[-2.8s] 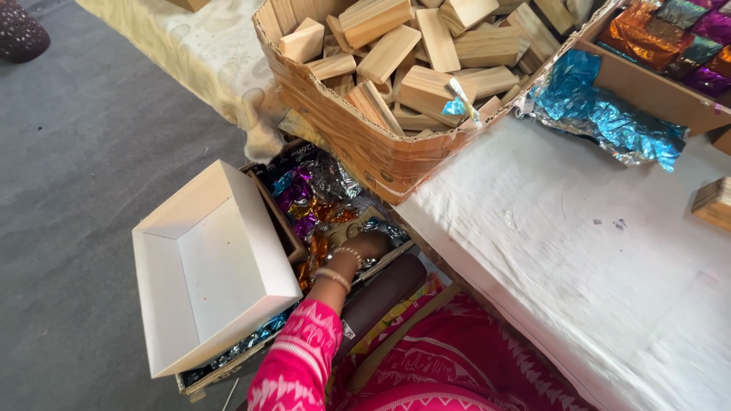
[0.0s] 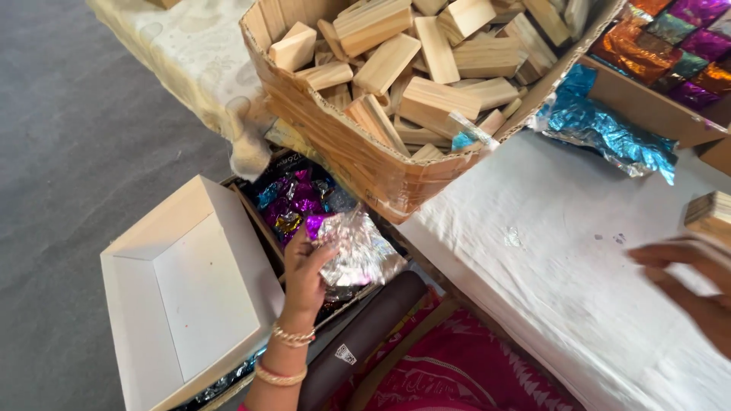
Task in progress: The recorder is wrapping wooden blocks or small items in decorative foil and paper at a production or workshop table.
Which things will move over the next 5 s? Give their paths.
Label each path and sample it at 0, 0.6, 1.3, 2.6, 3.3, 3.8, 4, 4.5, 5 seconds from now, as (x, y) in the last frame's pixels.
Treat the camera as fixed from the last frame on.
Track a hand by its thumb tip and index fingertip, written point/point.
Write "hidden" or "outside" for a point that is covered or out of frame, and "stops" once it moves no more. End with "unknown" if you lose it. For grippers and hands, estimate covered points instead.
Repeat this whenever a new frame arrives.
purple and silver foil sheet: (358, 249) (655, 317) outside outside (701, 290) (729, 288) (710, 280) (698, 294) (703, 294)
left hand: (334, 247)/(333, 225) (631, 306)/(665, 273) (712, 257)/(729, 258) (728, 243)/outside outside outside outside outside outside
right hand: (671, 286)/(658, 263) (678, 297)/(678, 246) outside outside outside outside outside outside outside

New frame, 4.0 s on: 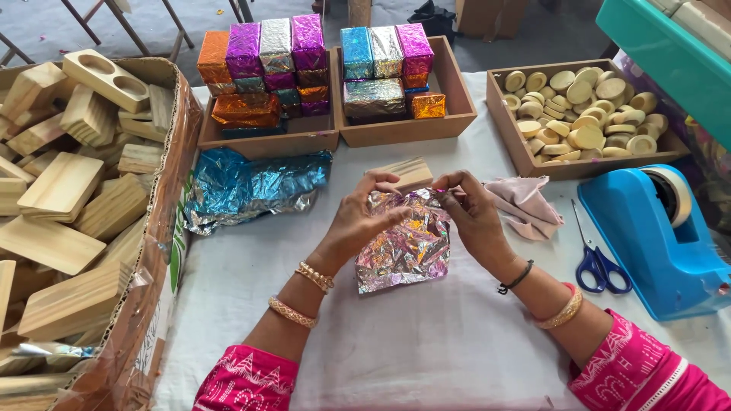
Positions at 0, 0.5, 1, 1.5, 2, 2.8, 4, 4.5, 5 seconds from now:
purple and silver foil sheet: (403, 243) (406, 258) (406, 259) (402, 258) (400, 266) (400, 268) (401, 241) (407, 261) (399, 227)
left hand: (410, 214)/(399, 181) (417, 235)/(423, 191) (420, 237)/(419, 185) (414, 238)/(414, 182) (408, 245)/(420, 190) (416, 250)/(423, 189) (410, 215)/(412, 206) (415, 223)/(408, 218) (380, 186)/(374, 188)
right hand: (442, 195)/(439, 188) (436, 196)/(433, 196) (429, 205)/(423, 199) (421, 230)/(417, 220) (422, 232)/(419, 218) (421, 236)/(417, 222) (433, 206)/(435, 197) (434, 206)/(438, 199) (463, 173)/(465, 167)

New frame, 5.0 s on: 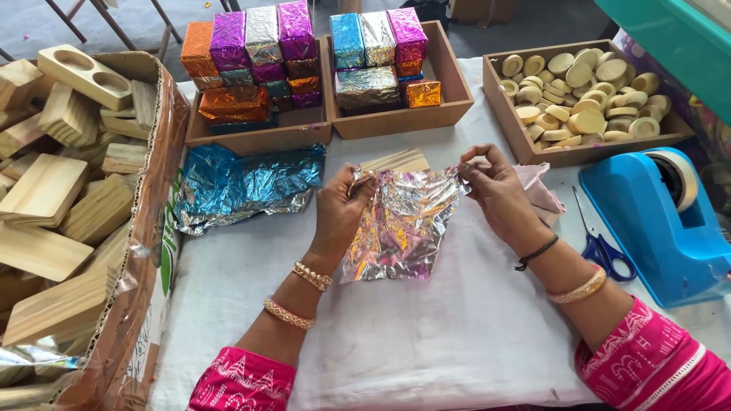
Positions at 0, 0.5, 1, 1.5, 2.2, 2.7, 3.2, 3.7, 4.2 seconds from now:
purple and silver foil sheet: (397, 223) (392, 217) (387, 218) (381, 229) (406, 233) (401, 233) (406, 234) (400, 235) (398, 240)
left hand: (377, 181)/(370, 184) (370, 177)/(365, 183) (374, 178)/(368, 181) (341, 183)/(324, 190) (429, 268)/(423, 206) (433, 270)/(417, 198) (435, 278)/(422, 203) (397, 310)/(403, 229) (386, 294)/(376, 273)
right hand: (461, 166)/(464, 160) (452, 171)/(462, 151) (402, 246)/(400, 195) (410, 279)/(396, 203) (454, 244)/(436, 193) (427, 231)/(426, 207) (449, 205)/(451, 196) (439, 245)/(434, 211) (443, 246)/(422, 210)

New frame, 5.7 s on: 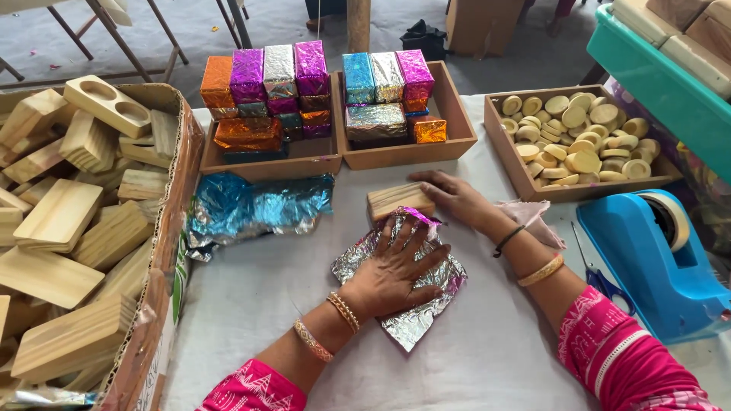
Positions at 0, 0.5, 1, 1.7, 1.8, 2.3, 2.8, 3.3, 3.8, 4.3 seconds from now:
purple and silver foil sheet: (409, 280) (410, 280) (408, 260) (388, 243) (388, 242) (384, 246) (383, 245) (383, 246) (383, 244) (389, 245)
rectangular wooden block: (400, 200) (410, 201) (452, 159) (391, 218) (390, 221) (393, 227) stops
left hand: (443, 294)/(447, 249) (444, 293)/(448, 251) (402, 234)/(401, 216) (356, 206)/(363, 195) (353, 206)/(360, 195) (355, 207)/(346, 179) (351, 204)/(363, 193) (348, 223)/(359, 228) (359, 223)/(359, 221) (381, 240)/(378, 226)
right hand: (423, 189)/(412, 179) (419, 208)/(421, 188) (463, 170)/(460, 142) (403, 234)/(397, 204) (405, 239)/(396, 211) (412, 251)/(398, 226) (409, 252)/(396, 220) (406, 248)/(395, 205) (405, 246)/(396, 217) (407, 245)/(396, 217)

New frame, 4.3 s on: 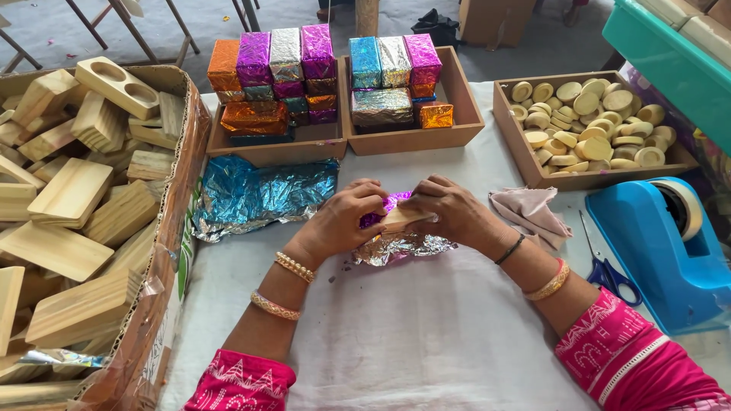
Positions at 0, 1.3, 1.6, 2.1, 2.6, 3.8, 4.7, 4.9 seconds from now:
purple and silver foil sheet: (394, 232) (393, 228) (393, 225) (397, 214) (398, 212) (383, 215) stops
rectangular wooden block: (401, 215) (401, 216) (401, 215) (399, 211) (399, 210) (386, 215) stops
left hand: (386, 227)/(383, 212) (381, 232)/(385, 212) (380, 230)/(390, 210) (388, 235)/(386, 216) (393, 220)/(386, 212) (357, 233)/(370, 217) (361, 240)/(366, 230) (362, 226)/(355, 221)
right hand: (412, 232)/(401, 203) (412, 205)/(412, 198) (418, 255)/(405, 219) (413, 220)/(417, 208) (410, 216)/(420, 205) (401, 215)/(390, 206) stops

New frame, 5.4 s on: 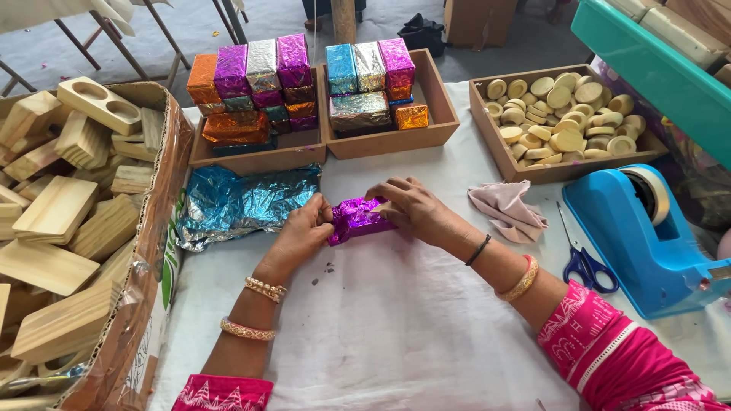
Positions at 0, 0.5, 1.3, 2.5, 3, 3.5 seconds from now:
purple and silver foil sheet: (360, 219) (360, 219) (373, 215) (393, 212) (394, 215) (399, 216)
rectangular wooden block: (365, 218) (366, 218) (374, 214) (395, 207) (394, 211) (397, 214)
left hand: (330, 226)/(328, 219) (326, 220)/(328, 219) (363, 221)/(364, 208) (364, 221)/(380, 194) (372, 217)/(382, 198) (399, 213)/(393, 198)
right hand: (378, 213)/(369, 201) (384, 217)/(364, 215) (381, 211)/(383, 195) (421, 201)/(421, 193) (398, 209)/(399, 198) (400, 207)/(401, 199)

